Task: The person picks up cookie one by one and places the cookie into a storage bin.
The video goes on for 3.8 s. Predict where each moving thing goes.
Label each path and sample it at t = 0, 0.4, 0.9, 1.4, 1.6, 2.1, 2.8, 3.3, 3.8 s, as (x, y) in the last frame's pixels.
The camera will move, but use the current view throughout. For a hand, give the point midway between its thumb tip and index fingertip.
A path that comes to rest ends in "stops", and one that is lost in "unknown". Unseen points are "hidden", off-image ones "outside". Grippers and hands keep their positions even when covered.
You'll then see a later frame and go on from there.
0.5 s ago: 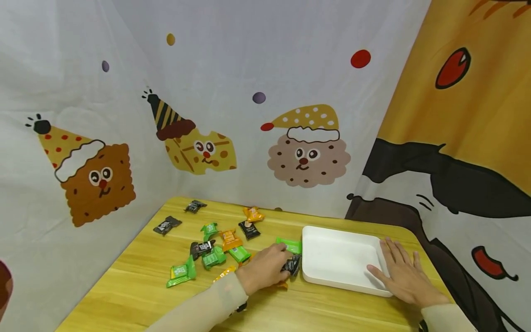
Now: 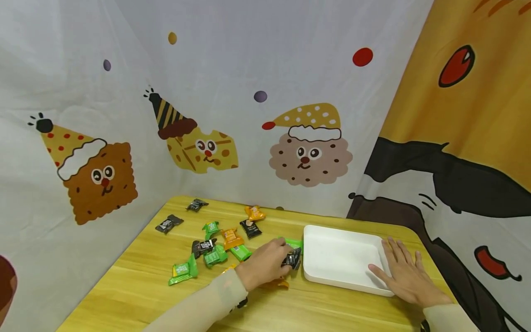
black cookie packet: (291, 259) (294, 256) (298, 252) (312, 248) (318, 248) (334, 249) (354, 258) (363, 265) (368, 270)
left hand: (293, 261) (296, 259) (301, 253) (316, 248) (325, 248) (341, 249) (359, 259) (365, 270) (369, 277)

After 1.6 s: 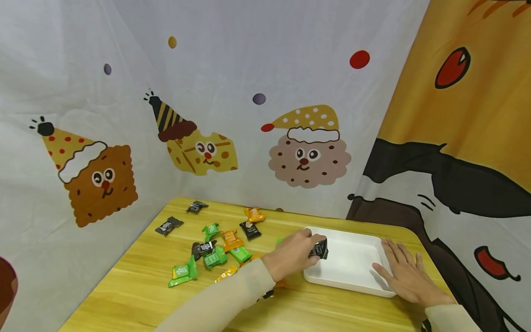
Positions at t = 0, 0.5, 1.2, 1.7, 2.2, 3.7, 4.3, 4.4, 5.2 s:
black cookie packet: (318, 249) (333, 250) (354, 259) (363, 266) (368, 271) (362, 273) stops
green cookie packet: (280, 243) (280, 243) (280, 243) (280, 243) (280, 243) (280, 243) (280, 243) (280, 243) (295, 248)
left hand: (324, 249) (340, 250) (358, 260) (364, 271) (368, 278) (314, 254) (292, 243) (292, 243) (298, 254)

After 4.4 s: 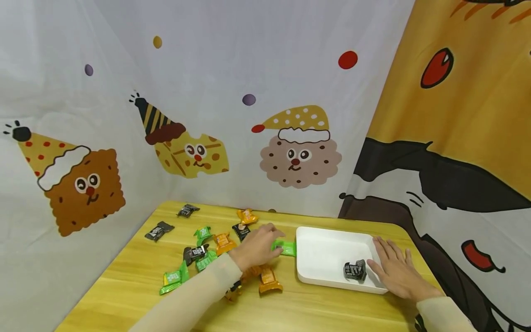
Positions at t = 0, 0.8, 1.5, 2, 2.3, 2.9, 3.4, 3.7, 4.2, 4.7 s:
green cookie packet: (285, 248) (288, 251) (286, 252) (283, 251) (283, 250) (283, 247) (280, 241) (280, 236) (284, 231) (296, 231)
left hand: (286, 244) (292, 254) (287, 257) (285, 255) (285, 254) (284, 249) (282, 243) (282, 239) (286, 233) (298, 234)

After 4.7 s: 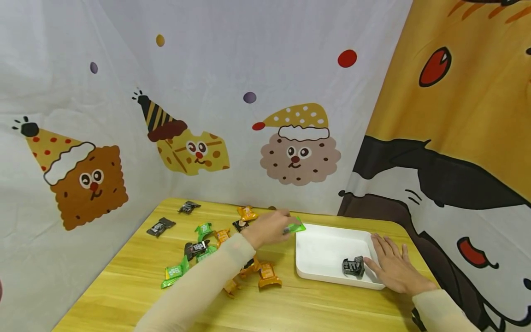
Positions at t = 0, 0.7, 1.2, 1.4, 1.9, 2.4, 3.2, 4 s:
green cookie packet: (295, 227) (315, 232) (328, 238) (332, 240) (343, 245) (354, 250) (353, 252) (347, 251)
left hand: (298, 230) (316, 237) (329, 243) (333, 245) (344, 249) (355, 254) (351, 253) (313, 253)

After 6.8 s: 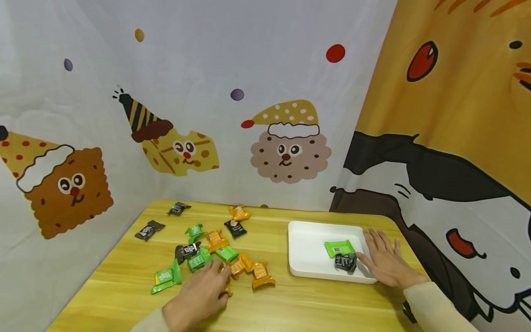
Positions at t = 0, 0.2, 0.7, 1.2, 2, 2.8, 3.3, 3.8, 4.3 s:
yellow-orange cookie packets: (227, 282) (226, 283) (226, 283) (226, 282) (231, 267) (257, 252) (282, 247) (305, 244) (322, 249)
left hand: (229, 287) (227, 287) (224, 289) (224, 290) (231, 275) (260, 258) (285, 252) (308, 250) (322, 256)

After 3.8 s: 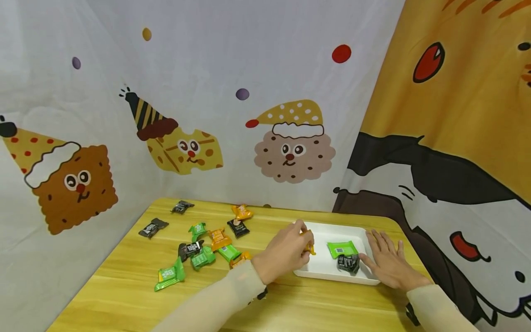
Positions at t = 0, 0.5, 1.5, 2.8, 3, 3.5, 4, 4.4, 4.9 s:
yellow-orange cookie packets: (309, 244) (325, 250) (340, 263) (332, 259) stops
left hand: (311, 250) (325, 256) (343, 265) (289, 270) (283, 274) (274, 280) (272, 282) (272, 281) (273, 276)

